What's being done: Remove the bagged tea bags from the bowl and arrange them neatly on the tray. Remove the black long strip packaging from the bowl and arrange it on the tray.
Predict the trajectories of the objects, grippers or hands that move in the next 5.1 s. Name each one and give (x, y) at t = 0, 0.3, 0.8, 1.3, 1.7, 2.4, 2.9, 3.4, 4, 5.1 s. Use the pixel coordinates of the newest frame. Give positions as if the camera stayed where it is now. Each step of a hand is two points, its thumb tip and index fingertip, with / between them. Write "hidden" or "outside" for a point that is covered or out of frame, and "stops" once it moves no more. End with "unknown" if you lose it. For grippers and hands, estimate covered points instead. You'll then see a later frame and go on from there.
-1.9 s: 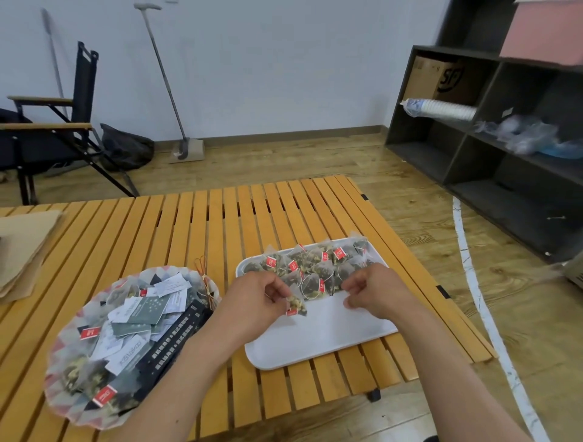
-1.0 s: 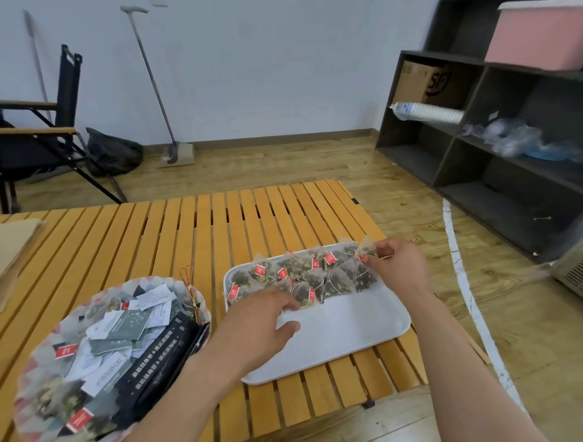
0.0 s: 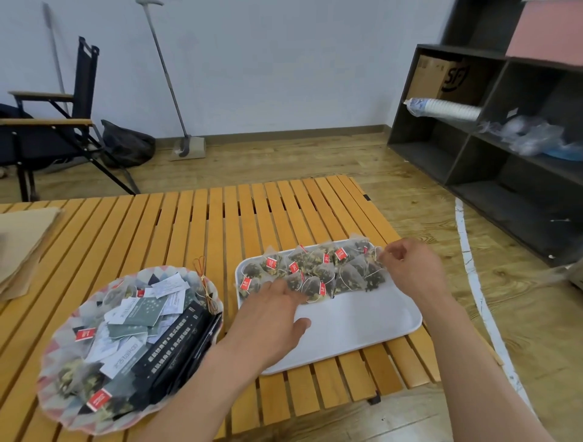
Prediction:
bunch of black stick packets: (179, 346) (179, 346) (179, 346) (179, 346) (175, 349) (193, 326) (162, 305) (155, 298) (244, 300) (242, 301)
black stick packet with red logo: hidden hidden hidden hidden hidden hidden (155, 321) (161, 316) (294, 340) (278, 353)
left hand: (311, 312)/(307, 285) (325, 316)/(309, 291) (288, 305)/(283, 291) (178, 336)/(147, 334) (169, 339)/(144, 325) (193, 350)/(175, 344) (168, 326)/(168, 328) (167, 323)/(167, 315) (257, 340)/(241, 327) (263, 320)/(262, 312)
right hand: (381, 249)/(386, 250) (354, 314)/(352, 304) (330, 291)/(327, 294) (201, 324)/(195, 298) (194, 344)/(171, 305) (206, 329)/(192, 305) (202, 293)/(210, 284) (206, 291)/(215, 282) (328, 331)/(329, 327) (294, 315)/(299, 308)

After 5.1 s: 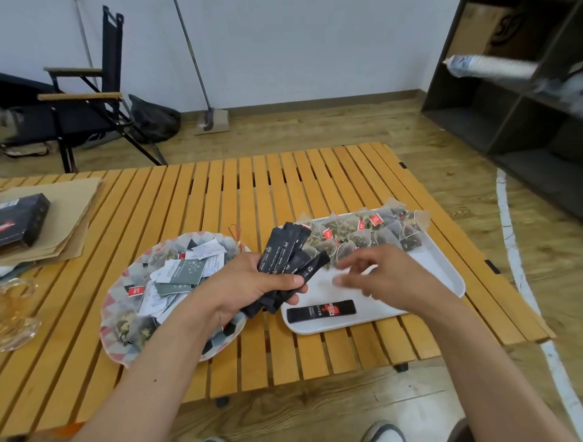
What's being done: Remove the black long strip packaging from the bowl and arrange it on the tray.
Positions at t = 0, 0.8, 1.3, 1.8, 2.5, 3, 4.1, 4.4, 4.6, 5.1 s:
bunch of black stick packets: (281, 264) (277, 256) (276, 255) (277, 258) (281, 257) (282, 254) (271, 255) (274, 251) (278, 254) (284, 263)
black stick packet: (303, 273) (326, 275) (323, 276) (319, 298) (323, 303) stops
black stick packet: hidden hidden hidden hidden (287, 291) (309, 277) (319, 280) (315, 291) stops
left hand: (303, 282)/(300, 275) (301, 279)/(292, 273) (296, 279)/(288, 270) (302, 273)/(289, 274) (307, 283)/(299, 272) (307, 280)/(294, 273) (290, 285)/(279, 274) (289, 256)/(286, 265) (289, 264)/(287, 269) (297, 278)/(299, 281)
right hand: (333, 278)/(337, 272) (361, 269)/(359, 262) (361, 274)/(359, 269) (354, 290)/(353, 286) (318, 267)/(324, 270) (340, 260)/(341, 266) (353, 272)/(356, 274) (345, 282)/(349, 282) (342, 285)/(350, 282) (328, 245)/(331, 244)

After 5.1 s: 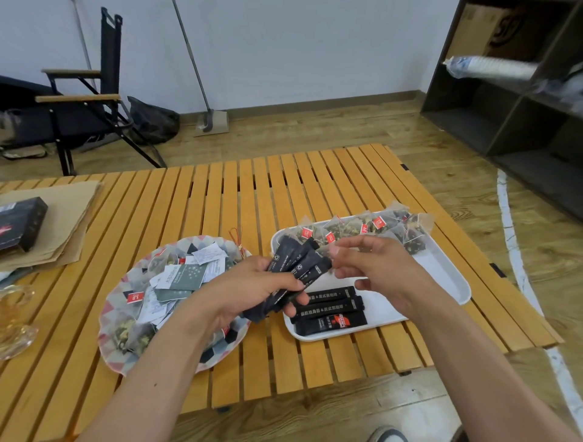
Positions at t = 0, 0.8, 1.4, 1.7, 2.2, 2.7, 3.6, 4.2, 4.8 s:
bunch of black stick packets: (287, 269) (263, 248) (266, 247) (271, 248) (273, 257) (278, 257) (267, 252) (265, 246) (277, 254)
black stick packet: (303, 278) (318, 266) (316, 275) (318, 275) (316, 285) (314, 284) (316, 284) hidden hidden
black stick packet: hidden hidden hidden hidden hidden hidden (317, 272) (314, 284) (317, 286)
left hand: (301, 283)/(303, 286) (281, 267)/(272, 266) (289, 278)/(282, 263) (293, 278)/(285, 264) (289, 256)/(288, 269) (297, 263)/(292, 262) (285, 267)/(280, 261) (279, 255)/(275, 254) (294, 267)/(290, 262)
right hand: (331, 249)/(334, 249) (357, 265)/(355, 258) (356, 266)/(353, 256) (356, 272)/(358, 262) (347, 278)/(352, 274) (334, 277)/(356, 277) (350, 267)/(358, 255) (346, 276)/(353, 277) (329, 248)/(339, 255)

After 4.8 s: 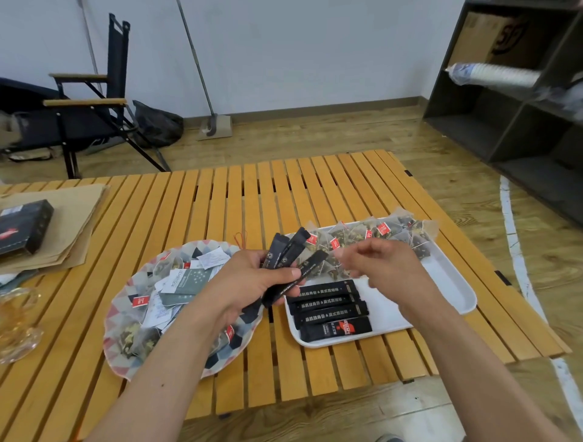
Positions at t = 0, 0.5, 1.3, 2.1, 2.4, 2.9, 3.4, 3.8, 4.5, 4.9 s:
bunch of black stick packets: (282, 260) (282, 257) (269, 257) (291, 267) (287, 259) (280, 264) (279, 259) hidden hidden hidden
black stick packet: (297, 275) (316, 278) (322, 291) (322, 292) (322, 292) (322, 292) (322, 292) (322, 292) (322, 292) hidden
black stick packet: hidden hidden hidden (306, 291) (310, 283) (321, 287) (327, 319) (331, 321) stops
black stick packet: hidden hidden hidden hidden hidden hidden hidden (300, 277) (313, 282) (322, 285)
left hand: (300, 273)/(295, 268) (304, 264)/(299, 274) (293, 272)/(283, 277) (317, 279)/(310, 282) (307, 266)/(303, 278) (298, 293)/(291, 284) (294, 268)/(289, 276) (295, 289)/(286, 279) (293, 283)/(289, 282) (288, 293)/(286, 284)
right hand: (334, 254)/(345, 261) (347, 263)/(347, 266) (361, 294)/(364, 291) (335, 286)/(328, 265) (346, 272)/(341, 269) (354, 282)/(352, 279) (357, 313)/(366, 308) (346, 278)/(355, 266) (350, 271)/(346, 280) (355, 275)/(358, 283)

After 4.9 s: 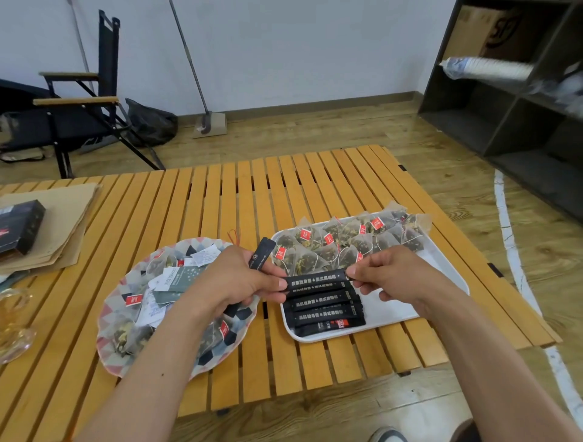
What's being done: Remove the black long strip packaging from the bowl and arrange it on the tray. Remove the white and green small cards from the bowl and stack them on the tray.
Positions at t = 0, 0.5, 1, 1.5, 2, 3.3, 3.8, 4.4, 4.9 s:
black stick packet: (253, 269) (257, 281) (275, 282) (304, 266) (314, 272) (323, 286) (312, 277) stops
left hand: (282, 289)/(280, 280) (275, 244)/(283, 262) (292, 272)/(292, 264) (287, 249)/(292, 264) (284, 286)/(278, 271) (322, 298)/(319, 275) (323, 318)/(302, 278) (288, 291)/(276, 262) (152, 259)/(144, 250)
right hand: (349, 270)/(352, 277) (343, 281)/(355, 286) (328, 277)/(345, 276) (341, 256)/(338, 254) (350, 263)/(347, 261) (342, 300)/(347, 285) (380, 291)/(391, 269) (348, 300)/(366, 270) (213, 263)/(217, 234)

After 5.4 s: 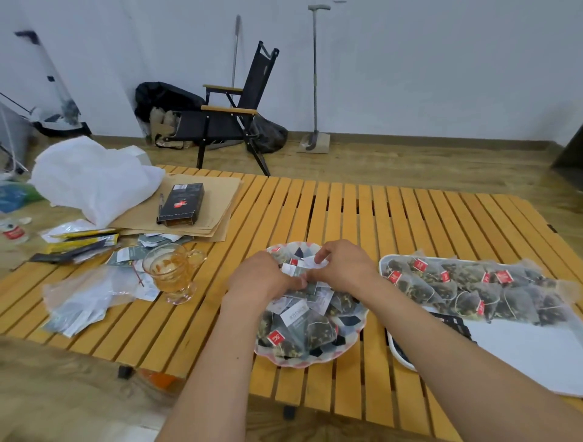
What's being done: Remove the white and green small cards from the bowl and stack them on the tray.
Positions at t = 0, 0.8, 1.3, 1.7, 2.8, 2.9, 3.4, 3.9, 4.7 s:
bunch of white and green cards: (296, 273) (303, 274) (302, 243) (292, 239) (288, 238) (287, 237) (364, 256) (458, 274) (445, 271)
small white and green card: hidden hidden (297, 319) (297, 319) (298, 309) (316, 277) (420, 252) (515, 286) (538, 323)
left hand: (307, 283)/(275, 271) (306, 297)/(284, 262) (319, 258)/(306, 246) (305, 241)/(300, 237) (288, 235)/(283, 224) (287, 233)/(281, 222) (380, 253)/(357, 230) (479, 276)/(454, 251) (456, 263)/(428, 243)
right hand: (301, 275)/(317, 261) (311, 289)/(324, 267) (309, 253)/(319, 233) (322, 252)/(328, 223) (300, 310)/(309, 289) (308, 286)/(317, 278) (431, 246)/(440, 238) (517, 275)/(527, 267) (534, 320)/(541, 312)

